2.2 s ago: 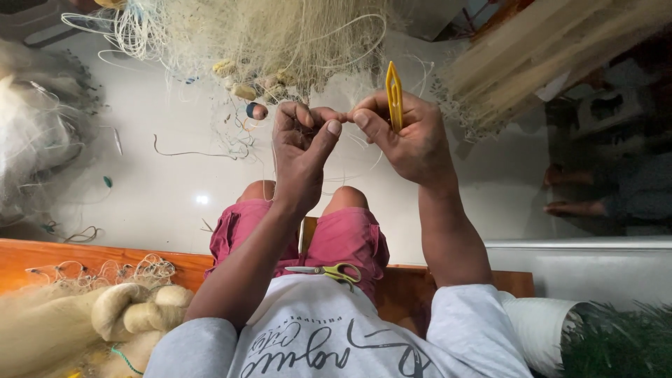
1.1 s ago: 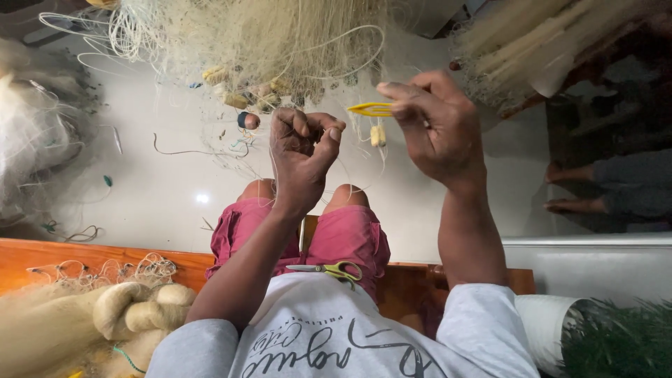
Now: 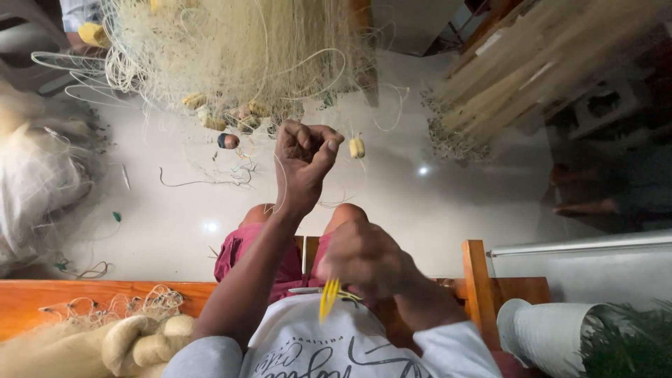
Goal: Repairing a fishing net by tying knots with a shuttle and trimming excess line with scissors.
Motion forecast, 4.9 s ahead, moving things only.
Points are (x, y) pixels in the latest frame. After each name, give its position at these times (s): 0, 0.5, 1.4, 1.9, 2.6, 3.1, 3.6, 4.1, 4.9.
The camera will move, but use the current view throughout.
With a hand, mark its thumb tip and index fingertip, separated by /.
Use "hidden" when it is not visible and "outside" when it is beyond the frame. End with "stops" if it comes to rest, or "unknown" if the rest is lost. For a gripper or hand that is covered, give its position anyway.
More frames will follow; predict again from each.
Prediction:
yellow netting shuttle: (330, 296) (350, 156) (420, 225) (371, 231) (427, 289) (359, 131) (314, 132) (500, 195) (359, 276)
left hand: (335, 139)/(309, 145) (331, 141)/(303, 145) (331, 148)/(306, 157) (331, 155)/(305, 158) (324, 155)/(286, 150) (274, 127)/(274, 136) (303, 129)/(299, 133) (322, 138)/(316, 149) (332, 138)/(311, 152)
right hand: (338, 272)/(326, 275) (360, 165)/(354, 155) (411, 232)/(403, 221) (364, 232)/(363, 249) (406, 275)/(430, 288) (382, 133)/(375, 104) (318, 153)/(324, 106) (489, 214)/(473, 205) (347, 275)/(354, 294)

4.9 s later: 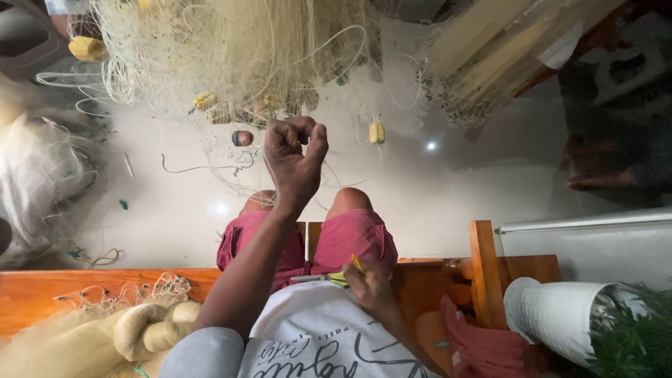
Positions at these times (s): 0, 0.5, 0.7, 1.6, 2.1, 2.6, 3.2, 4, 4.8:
yellow netting shuttle: (358, 266) (501, 338) (544, 251) (316, 127) (552, 215) (415, 248) (409, 274) (436, 260) (432, 191)
left hand: (320, 128)/(296, 144) (336, 142)/(304, 141) (305, 128)/(305, 138) (322, 118)/(321, 125) (313, 129)/(309, 141) (320, 128)/(317, 140) (353, 128)/(321, 141) (305, 138)/(314, 133) (317, 144)/(313, 138)
right hand: (345, 265)/(353, 284) (463, 297)/(469, 307) (536, 217)/(514, 205) (323, 137)/(321, 105) (542, 239)/(528, 218) (407, 263)/(394, 263) (388, 270)/(397, 294) (415, 258)/(407, 279) (446, 206)/(432, 187)

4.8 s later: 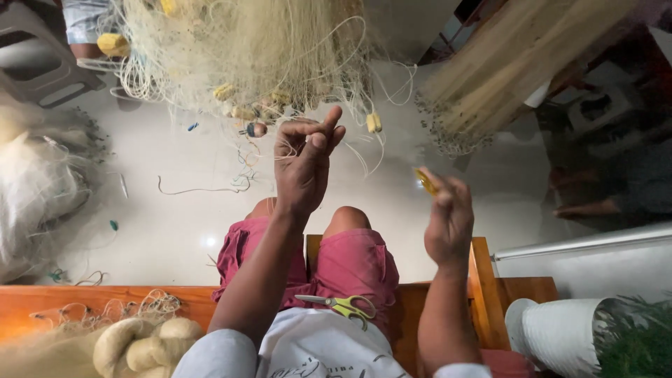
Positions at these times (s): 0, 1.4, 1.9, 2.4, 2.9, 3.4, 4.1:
yellow netting shuttle: (427, 184) (428, 175) (381, 229) (406, 149) (380, 82) (438, 220) (408, 174)
left hand: (321, 137)/(317, 132) (319, 146)/(313, 134) (325, 133)/(290, 132) (309, 137)/(289, 134) (320, 147)/(293, 137) (321, 153)/(297, 138) (304, 132)/(289, 133)
right hand: (442, 196)/(427, 181) (406, 174)/(397, 152) (371, 243)/(365, 237) (414, 166)/(409, 143) (385, 87)/(351, 85) (404, 214)/(381, 196) (408, 192)/(397, 173)

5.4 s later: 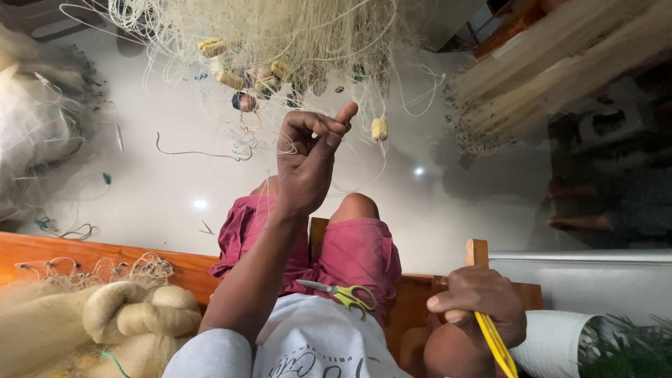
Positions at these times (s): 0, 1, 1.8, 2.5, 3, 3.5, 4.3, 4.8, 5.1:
yellow netting shuttle: (495, 342) (424, 116) (358, 105) (363, 100) (415, 105) (372, 111) (474, 219) (366, 254) (370, 234)
left hand: (334, 133)/(321, 134) (302, 104)/(305, 116) (338, 102)/(335, 113) (315, 89)/(324, 116) (321, 92)/(322, 118) (346, 92)/(346, 116) (333, 91)/(330, 97) (338, 99)/(330, 91) (247, 88)/(256, 87)
right hand: (452, 317)/(435, 304) (457, 124)/(439, 90) (390, 110)/(391, 68) (392, 82)/(408, 52) (443, 86)/(463, 62) (387, 118)/(398, 81) (461, 231)/(463, 218) (344, 257)/(353, 276) (359, 235)/(357, 246)

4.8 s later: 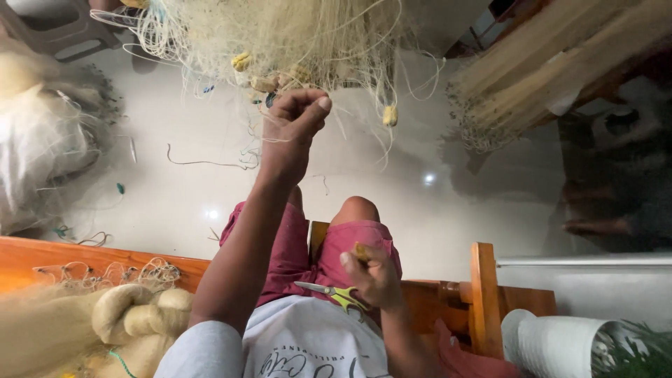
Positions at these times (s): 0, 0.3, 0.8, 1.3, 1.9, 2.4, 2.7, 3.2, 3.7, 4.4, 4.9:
yellow netting shuttle: (361, 254) (363, 233) (316, 113) (356, 51) (452, 272) (361, 131) (480, 156) (422, 197) (385, 248) (391, 268) (382, 278)
left hand: (327, 101)/(320, 94) (234, 91)/(244, 90) (247, 109)/(259, 113) (309, 112)/(319, 116) (346, 123)/(327, 111) (316, 113)/(311, 108) (330, 115)/(318, 116) (311, 131)/(304, 123) (297, 140)/(296, 129) (305, 155)/(304, 142) (303, 153)/(303, 142)
right hand: (340, 257)/(349, 276) (351, 234)/(350, 245) (339, 127)/(336, 126) (343, 80)/(379, 43) (431, 280)/(423, 257) (378, 146)/(368, 136) (448, 158)/(436, 136) (410, 199)/(407, 190) (368, 240)/(359, 233) (366, 260)/(355, 251) (356, 270)/(347, 262)

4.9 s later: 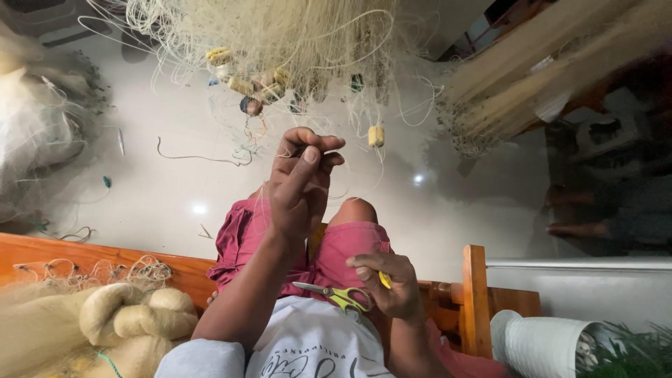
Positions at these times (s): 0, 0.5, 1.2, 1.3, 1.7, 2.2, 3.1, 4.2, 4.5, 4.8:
yellow netting shuttle: (385, 279) (459, 287) (374, 104) (369, 99) (399, 81) (468, 179) (427, 264) (442, 249) (430, 259) (436, 281)
left hand: (313, 153)/(313, 142) (312, 149)/(302, 141) (312, 96)/(307, 110) (316, 95)/(312, 103) (350, 84)/(344, 90) (341, 80)/(329, 83) (325, 111)/(329, 109) (344, 116)/(310, 112) (332, 115)/(303, 113) (345, 134)/(318, 128)
right hand: (359, 272)/(350, 263) (407, 268)/(394, 263) (396, 97)/(398, 84) (387, 90)/(390, 73) (385, 97)/(393, 68) (467, 198)/(468, 188) (399, 245)/(384, 233) (408, 233)/(393, 221) (400, 245)/(385, 230) (407, 270)/(395, 241)

